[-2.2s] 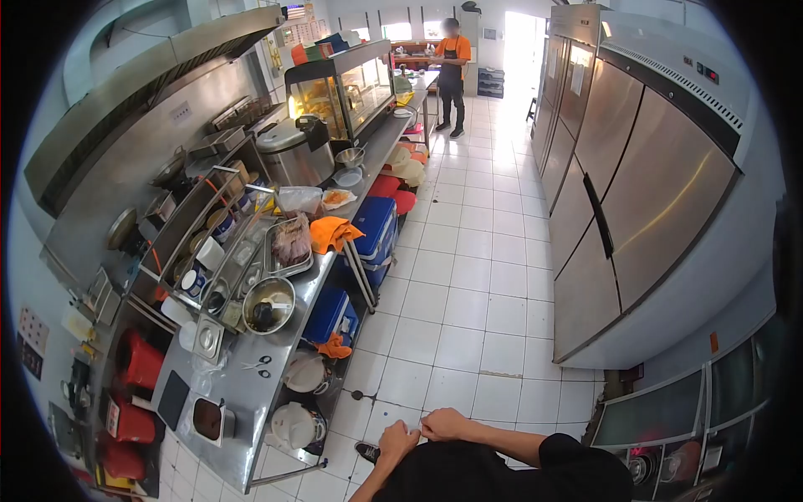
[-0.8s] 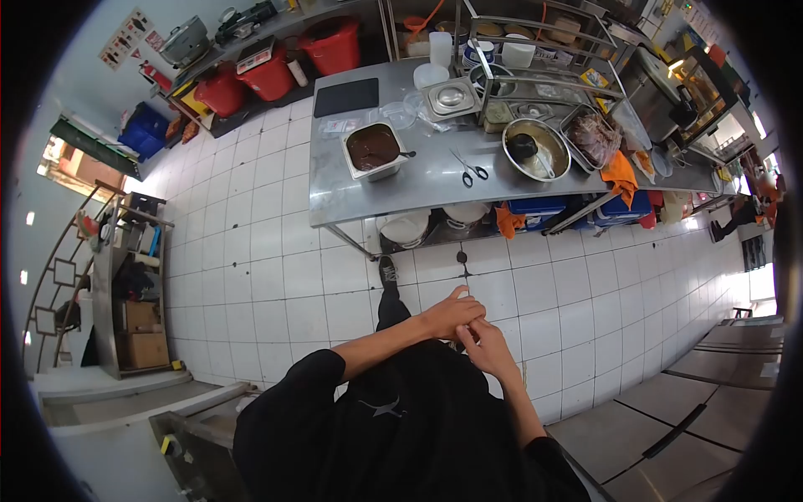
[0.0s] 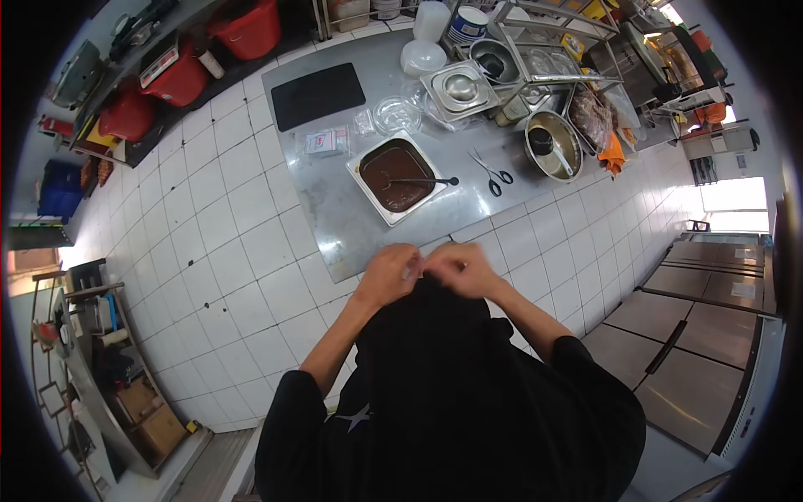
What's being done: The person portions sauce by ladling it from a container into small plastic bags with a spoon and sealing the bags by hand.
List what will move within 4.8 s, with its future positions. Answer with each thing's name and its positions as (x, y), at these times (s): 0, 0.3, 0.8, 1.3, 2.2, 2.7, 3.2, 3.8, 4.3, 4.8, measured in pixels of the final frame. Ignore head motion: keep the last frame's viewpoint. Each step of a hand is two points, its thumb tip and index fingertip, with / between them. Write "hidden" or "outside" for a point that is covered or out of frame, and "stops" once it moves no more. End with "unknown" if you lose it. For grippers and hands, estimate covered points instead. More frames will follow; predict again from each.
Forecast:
small clear plastic sauce bag: (415, 267) (345, 247) (335, 239) (342, 223) (370, 174) (376, 165) (407, 161) (400, 158) stops
black long-handled ladle: (424, 181) (418, 179) (434, 171) (414, 172) (470, 140) (469, 139) (464, 143) (465, 149) (464, 169) (458, 162)
left hand: (419, 268)/(415, 258) (363, 236)/(356, 234) (352, 229)/(346, 228) (359, 218)/(351, 214) (382, 178)/(376, 167) (377, 170)/(374, 155) (429, 165)/(423, 144) (427, 158)/(416, 143) (432, 164)/(423, 149) (428, 170)/(419, 149)
right hand: (433, 266)/(432, 269) (446, 175)/(444, 175) (463, 157)/(455, 163) (450, 160)/(437, 164) (546, 151)/(531, 148) (546, 150)/(532, 146) (552, 155)/(532, 153) (568, 182)/(543, 175) (562, 226)/(539, 215) (549, 195)/(527, 190)

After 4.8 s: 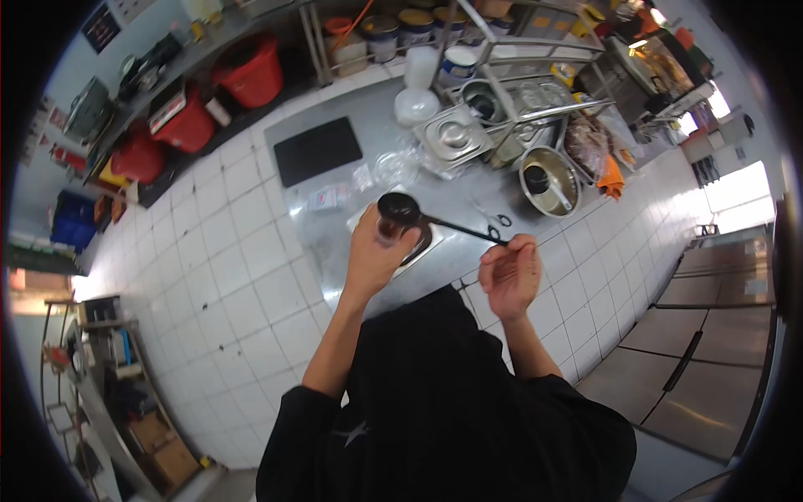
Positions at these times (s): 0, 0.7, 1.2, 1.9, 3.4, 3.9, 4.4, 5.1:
small clear plastic sauce bag: (390, 230) (352, 273) (437, 293) (426, 266) (559, 219) (570, 182) hidden hidden
black long-handled ladle: (444, 223) (416, 243) (437, 233) stops
large round steel pot: (550, 183) (550, 183) (550, 183) (550, 183) (550, 183) (550, 183) (551, 181) (572, 159)
black scoop with white handle: (537, 179) (537, 179) (537, 179) (537, 179) (537, 179) (537, 179) (537, 179) (565, 152)
left hand: (416, 234)/(407, 214) (362, 277)/(335, 215) (424, 304)/(436, 224) (408, 257)/(406, 252) (554, 223)/(553, 218) (575, 183)/(572, 172) (552, 187)/(547, 187) (527, 177)/(536, 186)
right hand: (533, 249)/(511, 246) (447, 243)/(436, 241) (452, 290)/(443, 280) (446, 272)/(447, 267) (571, 222)/(570, 220) (592, 144)/(591, 148) (587, 188)/(581, 196) (602, 177)/(599, 180)

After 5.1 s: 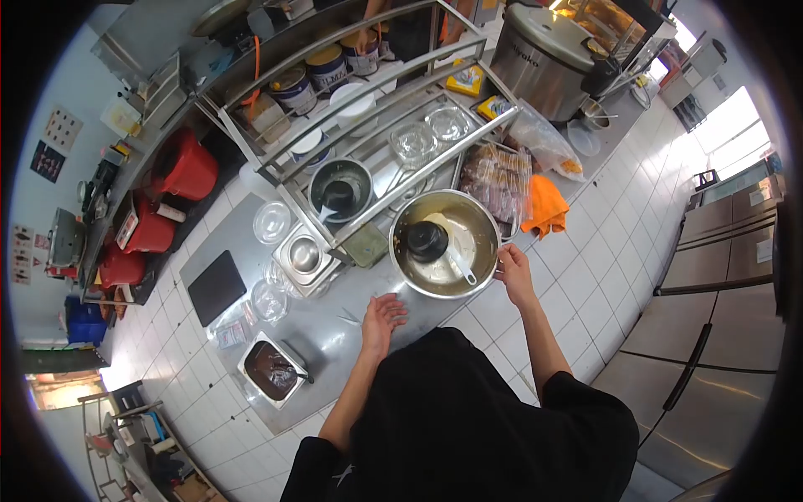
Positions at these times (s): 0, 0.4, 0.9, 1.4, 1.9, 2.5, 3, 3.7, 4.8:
large round steel pot: (444, 243) (442, 242) (414, 297) (408, 293) stops
black scoop with white handle: (428, 241) (426, 234) (402, 307) stops
left hand: (375, 297)/(395, 296) (376, 313)/(384, 306) (359, 338)/(379, 331) (351, 317)/(354, 313) (456, 204)/(458, 199) (456, 201)/(460, 196) (453, 198)/(455, 193) (445, 211)/(449, 207) (500, 208)/(503, 203)
right hand: (499, 248)/(496, 253) (496, 252)/(493, 259) (462, 287)/(458, 293) (504, 110)/(500, 114) (436, 120)/(434, 114) (447, 136)/(441, 132) (422, 128)/(430, 125) (426, 123)/(432, 120) (425, 143)/(433, 140)

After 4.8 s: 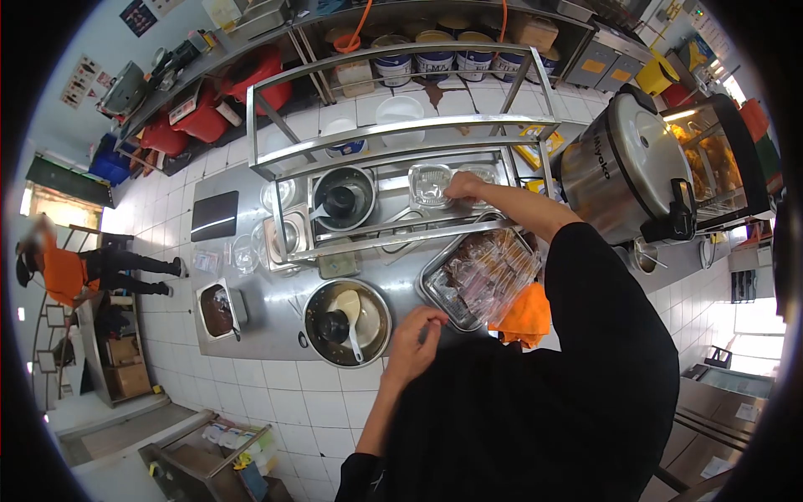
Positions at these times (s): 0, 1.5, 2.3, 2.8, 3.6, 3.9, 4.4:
clear plastic container: (430, 186) (444, 81) (441, 114) (446, 108) (463, 117) (469, 121) (469, 121)
clear plastic container: (474, 183) (477, 103) (469, 130) (469, 126) (446, 159) (430, 183) hidden
left hand: (436, 321)/(442, 318) (428, 324)/(433, 320) (427, 314)/(431, 311) (431, 316)/(435, 311) (397, 329)/(399, 324) (285, 339)/(292, 337) (299, 337)/(309, 340)
right hand: (448, 194)/(460, 194) (454, 95)/(462, 101) (457, 118)/(460, 120) (468, 111)/(470, 113) (447, 141)/(452, 142) (412, 264)/(411, 256) (400, 322)/(400, 325)

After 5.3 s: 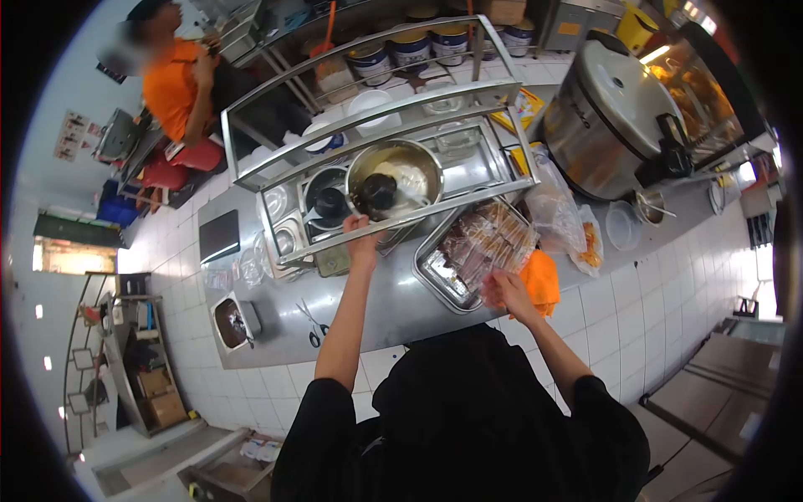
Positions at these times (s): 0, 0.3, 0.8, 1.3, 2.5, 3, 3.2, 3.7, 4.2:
black scoop with white handle: (379, 192) (383, 175) (380, 187) (388, 177) stops
translucent plastic bag of food: (552, 211) (552, 211) (552, 211) (556, 207) (483, 149) (478, 150) (468, 155) (445, 157) (445, 157)
left hand: (365, 218)/(359, 216) (369, 202)/(364, 203) (357, 209)/(355, 210) (363, 205)/(361, 208) (395, 277)/(400, 277) (407, 294)/(414, 294) (406, 302)/(412, 301) (344, 367)/(352, 376) (251, 489)/(261, 484)
right hand: (497, 271)/(486, 282) (503, 295)/(498, 308) (496, 294)/(492, 302) (582, 214)/(596, 214) (512, 126)/(505, 132) (493, 128)/(486, 135) (487, 129)/(480, 133) (509, 269)/(504, 279) (380, 337)/(385, 332)

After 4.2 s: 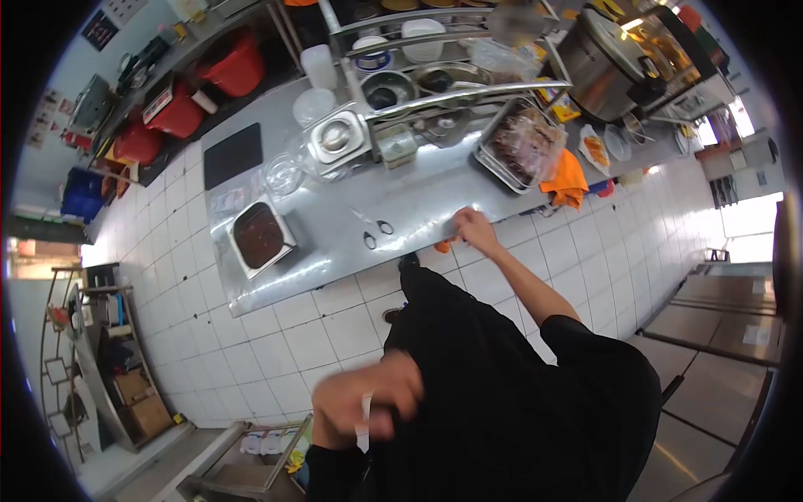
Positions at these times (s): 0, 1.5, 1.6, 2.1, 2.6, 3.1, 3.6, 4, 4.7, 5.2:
small clear plastic sauce bag: (365, 420) hidden hidden hidden hidden hidden (238, 237) (244, 250) (236, 249) (231, 251)
square steel lid: (336, 137) (331, 134) (318, 130) (317, 115) stops
small clear plastic piece: hidden hidden hidden hidden hidden (320, 171) (256, 247) (254, 238) (245, 252) (240, 250)
left hand: (395, 417)/(402, 402) (173, 311)/(193, 325) (167, 295)/(188, 311) (175, 251)/(189, 268) (188, 241)/(199, 258) (205, 241)/(213, 255) (243, 241)/(248, 232) (251, 251)/(256, 249) (242, 249)/(242, 249) (241, 252)/(239, 250)
right hand: (460, 213)/(461, 210) (345, 145)/(344, 154) (335, 142)/(334, 150) (330, 127)/(327, 131) (319, 170)/(327, 162) (312, 169)/(315, 166) (255, 238)/(257, 240) (256, 236)/(257, 233) (236, 261)/(242, 245) (241, 257)/(245, 249)

